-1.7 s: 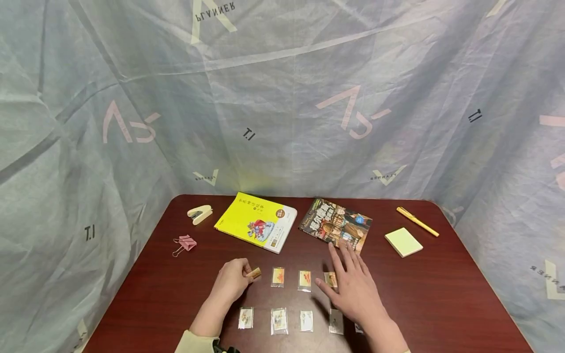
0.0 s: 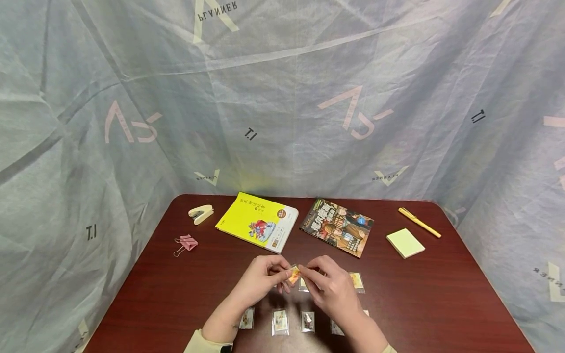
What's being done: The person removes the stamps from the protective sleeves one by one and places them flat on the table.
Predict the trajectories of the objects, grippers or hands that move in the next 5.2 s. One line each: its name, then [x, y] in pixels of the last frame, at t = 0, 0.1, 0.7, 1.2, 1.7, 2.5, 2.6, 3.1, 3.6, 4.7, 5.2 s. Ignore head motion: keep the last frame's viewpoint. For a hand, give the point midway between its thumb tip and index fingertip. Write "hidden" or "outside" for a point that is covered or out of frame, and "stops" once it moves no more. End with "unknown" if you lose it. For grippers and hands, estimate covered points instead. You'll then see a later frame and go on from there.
yellow-orange stamp: [294, 276] [294, 276] [294, 281] [295, 282] [296, 284] [296, 286] [296, 286] [302, 273] [285, 254] [252, 259] [253, 258]
clear plastic sleeve: [292, 277] [292, 278] [293, 283] [293, 284] [295, 286] [293, 289] [292, 290] [285, 296] [249, 278] [244, 288] [243, 286]
left hand: [295, 274] [295, 275] [296, 279] [298, 282] [298, 287] [296, 292] [296, 293] [290, 291] [252, 278] [243, 280] [277, 275]
right hand: [304, 271] [304, 272] [304, 276] [301, 279] [305, 280] [304, 284] [304, 284] [310, 272] [293, 258] [265, 260] [305, 264]

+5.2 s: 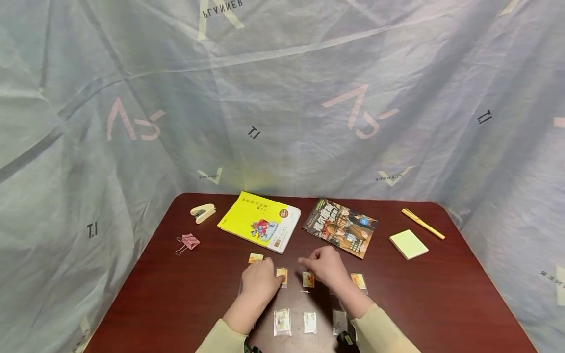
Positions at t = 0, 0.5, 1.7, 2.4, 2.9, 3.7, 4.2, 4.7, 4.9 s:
yellow-orange stamp: [282, 277] [283, 276] [306, 285] [303, 285] [300, 283] [308, 277] [308, 263] [289, 264] [286, 265]
clear plastic sleeve: [282, 278] [283, 277] [305, 286] [302, 287] [299, 285] [298, 290] [284, 282] [287, 287] [287, 288]
left hand: [280, 275] [282, 278] [308, 283] [306, 284] [304, 281] [302, 285] [286, 280] [278, 287] [278, 288]
right hand: [307, 264] [320, 272] [314, 278] [314, 279] [311, 279] [317, 274] [317, 265] [298, 267] [296, 268]

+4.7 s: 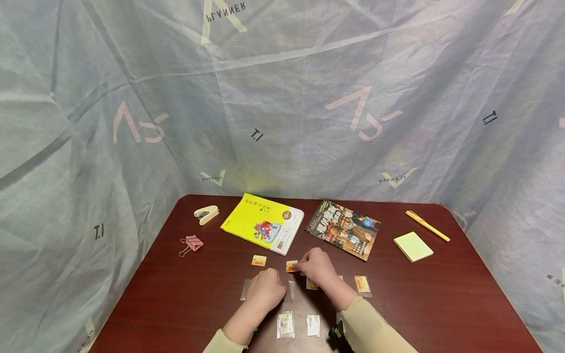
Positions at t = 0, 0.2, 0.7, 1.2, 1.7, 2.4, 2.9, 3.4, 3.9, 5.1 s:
yellow-orange stamp: [311, 284] [311, 284] [311, 284] [311, 284] [319, 282] [322, 279] [321, 276] [320, 277] [317, 279] [316, 282]
clear plastic sleeve: [311, 286] [311, 286] [311, 286] [311, 286] [318, 283] [321, 280] [320, 277] [319, 278] [315, 281] [315, 283]
left hand: [281, 289] [281, 290] [285, 285] [309, 276] [317, 277] [324, 278] [321, 268] [320, 273] stops
right hand: [301, 269] [299, 270] [301, 267] [326, 269] [336, 273] [330, 269] [332, 266] [330, 271] [328, 273] [324, 278]

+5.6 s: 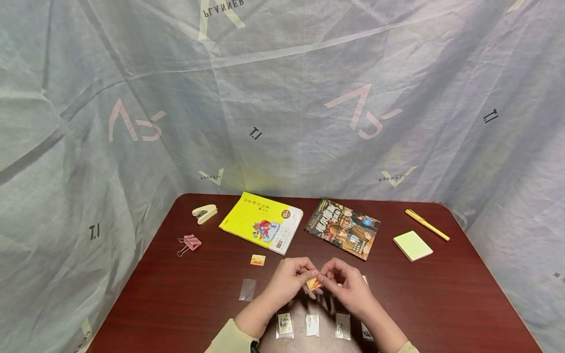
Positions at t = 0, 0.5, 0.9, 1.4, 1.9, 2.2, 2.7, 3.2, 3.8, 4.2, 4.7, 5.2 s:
yellow-orange stamp: [313, 283] [314, 285] [319, 283] [331, 274] [321, 264] [316, 269] stops
yellow-orange stamp: [338, 285] [338, 285] [338, 285] [338, 285] [338, 285] [338, 285] [338, 285] [338, 285] [338, 285] [337, 283] [333, 278] [325, 280]
clear plastic sleeve: [313, 284] [313, 285] [315, 287] [313, 291] [306, 286] [312, 291] [312, 295] stops
clear plastic sleeve: [338, 287] [338, 287] [338, 287] [338, 287] [338, 287] [338, 287] [338, 287] [338, 287] [338, 287] [337, 285] [334, 278] [325, 282]
left hand: [322, 275] [322, 275] [321, 281] [315, 281] [310, 282] [308, 287] [309, 289] [311, 289] [313, 287] [312, 288] [320, 275] [320, 276]
right hand: [324, 277] [323, 280] [326, 281] [337, 273] [329, 266] [323, 270] [324, 271] [336, 271] [342, 284] [340, 282] [332, 274] [329, 280]

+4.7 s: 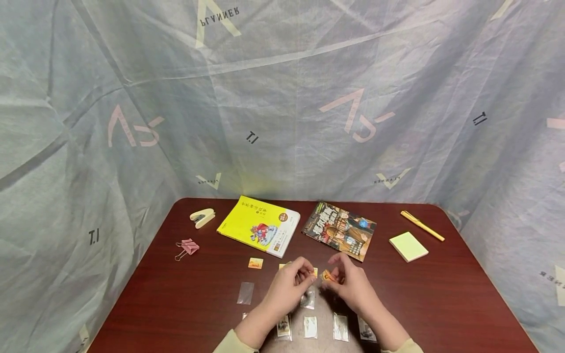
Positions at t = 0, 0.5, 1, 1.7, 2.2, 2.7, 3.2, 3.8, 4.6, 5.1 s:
yellow-orange stamp: [329, 277] [321, 280] [322, 283] [321, 279] [320, 280] [317, 279] [317, 263] [332, 271] stops
clear plastic sleeve: [330, 278] [322, 281] [323, 284] [322, 280] [322, 281] [329, 290] [338, 300] stops
left hand: [317, 276] [317, 276] [319, 281] [317, 279] [318, 280] [315, 274] [318, 258] [332, 265] [336, 269] [334, 282]
right hand: [329, 275] [325, 280] [328, 283] [326, 279] [326, 279] [330, 282] [339, 291] [342, 300] [366, 293] [364, 290]

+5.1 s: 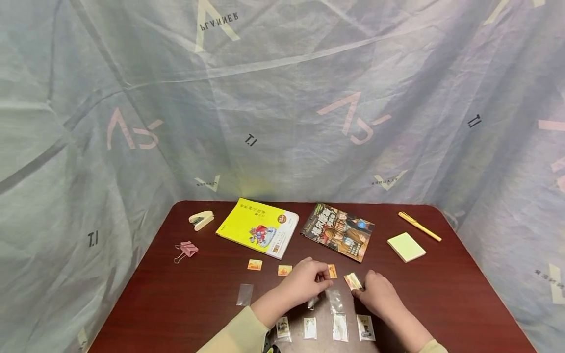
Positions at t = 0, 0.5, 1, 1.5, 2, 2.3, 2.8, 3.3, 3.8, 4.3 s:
yellow-orange stamp: [352, 281] [345, 274] [326, 271] [324, 271] [325, 271] [325, 272] [325, 272] [324, 272] [324, 272] [326, 261]
clear plastic sleeve: [353, 282] [346, 275] [327, 272] [325, 272] [326, 272] [326, 273] [327, 274] [328, 275] [335, 280] [350, 284]
left hand: [333, 283] [328, 270] [323, 263] [320, 263] [318, 263] [318, 264] [319, 264] [321, 265] [321, 267] [329, 258]
right hand: [362, 290] [354, 283] [336, 278] [334, 277] [335, 278] [336, 278] [337, 279] [336, 278] [337, 278] [358, 281]

